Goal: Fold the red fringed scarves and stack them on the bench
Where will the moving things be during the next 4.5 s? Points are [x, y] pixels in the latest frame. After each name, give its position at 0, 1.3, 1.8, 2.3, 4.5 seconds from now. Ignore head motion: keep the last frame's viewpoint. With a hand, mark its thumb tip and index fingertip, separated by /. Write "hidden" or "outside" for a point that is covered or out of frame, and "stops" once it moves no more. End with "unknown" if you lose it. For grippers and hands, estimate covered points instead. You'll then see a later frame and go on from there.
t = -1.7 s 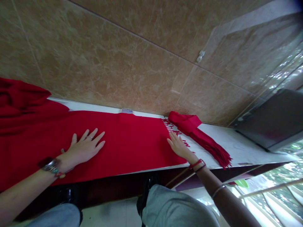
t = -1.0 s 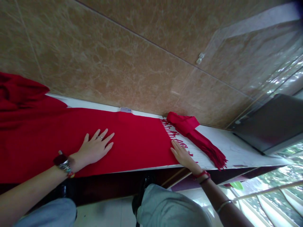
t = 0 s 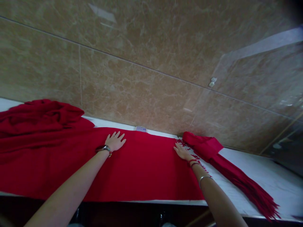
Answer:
red fringed scarf: [135, 164] [125, 167] [125, 168] [126, 169] [127, 173]
left hand: [126, 139]/[124, 134] [122, 135]/[121, 131] [121, 130]/[120, 128] [120, 130]/[121, 128] [107, 164]/[108, 161]
right hand: [174, 147]/[173, 143] [159, 138]/[159, 134] [161, 139]/[160, 135] [162, 139]/[161, 135] [192, 178]/[188, 177]

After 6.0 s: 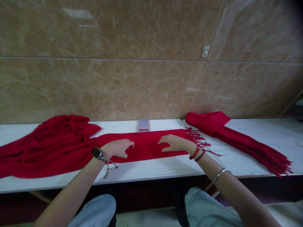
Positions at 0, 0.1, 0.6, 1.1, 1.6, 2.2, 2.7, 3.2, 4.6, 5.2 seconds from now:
red fringed scarf: [140, 146] [140, 146] [138, 147] [140, 149] [140, 150] [139, 151] [143, 151] [133, 147] [134, 149] [133, 149]
left hand: [126, 155]/[132, 151] [123, 155]/[131, 152] [126, 151]/[128, 152] [127, 159]/[128, 163] [126, 161]/[128, 166] [124, 163]/[128, 168] [136, 159]/[137, 161] [155, 157]/[154, 146] [165, 160]/[168, 158] [164, 157]/[173, 156]
right hand: [162, 150]/[157, 145] [164, 153]/[158, 149] [169, 148]/[166, 149] [174, 155]/[170, 157] [174, 158]/[172, 160] [176, 160]/[173, 163] [171, 160]/[166, 157] [176, 156]/[171, 146] [207, 151]/[205, 153] [208, 157]/[204, 158]

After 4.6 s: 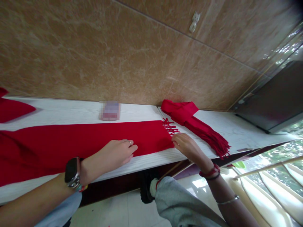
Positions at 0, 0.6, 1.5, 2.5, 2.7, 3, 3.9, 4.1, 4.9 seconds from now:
left hand: [130, 154]/[134, 150] [128, 151]/[139, 149] [142, 152]/[146, 151] [158, 149]/[160, 149] [160, 149]/[166, 147] [158, 144]/[164, 148] [158, 142]/[163, 144] [157, 146]/[166, 144] [158, 143]/[167, 144]
right hand: [175, 141]/[172, 144] [175, 147]/[170, 149] [173, 147]/[168, 145] [175, 146]/[170, 150] [175, 146]/[172, 150] [176, 147]/[171, 150] [176, 146]/[172, 148] [175, 145]/[170, 147] [174, 147]/[167, 147]

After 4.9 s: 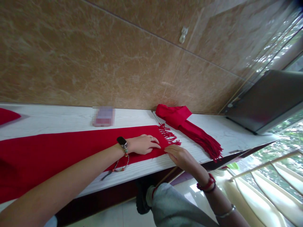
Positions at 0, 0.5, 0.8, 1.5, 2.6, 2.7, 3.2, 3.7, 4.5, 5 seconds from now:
red fringed scarf: [78, 148] [77, 147] [77, 148] [78, 150] [75, 155] [75, 155] [74, 156] [75, 155] [78, 153] [81, 153]
left hand: [153, 149]/[162, 149] [156, 141]/[160, 136] [152, 133]/[153, 126] [146, 152]/[153, 152] [152, 152]/[154, 153] [152, 155]/[153, 157] [144, 161]/[152, 160] [158, 162]/[156, 158] [159, 165]/[155, 154] [158, 170]/[154, 153]
right hand: [170, 152]/[162, 152] [168, 152]/[160, 151] [168, 152]/[160, 150] [165, 153]/[159, 151] [165, 149]/[164, 154] [166, 150]/[164, 155] [170, 153]/[163, 157] [171, 155]/[160, 154] [162, 147]/[151, 148] [157, 143]/[145, 144]

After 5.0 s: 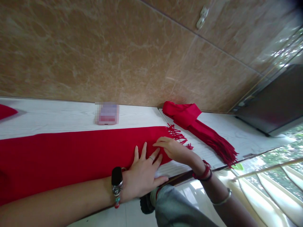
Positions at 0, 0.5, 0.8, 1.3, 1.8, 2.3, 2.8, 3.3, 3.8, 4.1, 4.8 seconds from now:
red fringed scarf: [83, 156] [82, 156] [81, 155] [79, 150] [82, 146] [76, 146] [71, 151] [85, 157] [84, 158] [80, 161] [47, 168]
left hand: [169, 177]/[163, 156] [167, 176]/[165, 158] [166, 175]/[165, 159] [154, 146]/[153, 135] [138, 141]/[139, 131] [134, 143]/[138, 134] [130, 142]/[132, 132] [91, 151]/[96, 137] [87, 157]/[94, 142] [71, 170]/[83, 150] outside
right hand: [166, 145]/[153, 145] [163, 141]/[149, 138] [154, 139]/[146, 132] [156, 135]/[152, 127] [159, 134]/[156, 126] [167, 148]/[161, 137] [144, 144]/[141, 133] [145, 142]/[142, 132] [104, 157]/[103, 142] [97, 161]/[96, 143] [76, 192]/[65, 190]

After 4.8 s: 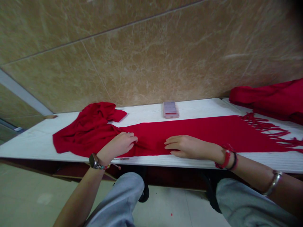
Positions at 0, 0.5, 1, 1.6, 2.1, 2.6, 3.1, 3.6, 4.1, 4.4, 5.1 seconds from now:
red fringed scarf: [151, 137] [152, 138] [154, 137] [155, 138] [156, 138] [155, 140] [155, 140] [160, 139] [160, 131] stops
left hand: [131, 142]/[135, 144] [128, 151]/[131, 154] [135, 144]/[140, 146] [134, 150]/[138, 153] [133, 148]/[137, 151] [132, 150]/[136, 155] [135, 155]/[136, 159] [159, 147]/[160, 134] [159, 146]/[161, 137] [154, 141]/[160, 140] [157, 146]/[163, 146]
right hand: [170, 153]/[162, 151] [174, 155]/[166, 153] [181, 152]/[167, 150] [185, 151]/[175, 150] [189, 152]/[179, 150] [191, 156]/[181, 156] [193, 158]/[183, 158] [178, 152]/[169, 142] [179, 145]/[172, 134] [176, 146]/[170, 143] [176, 147]/[172, 147]

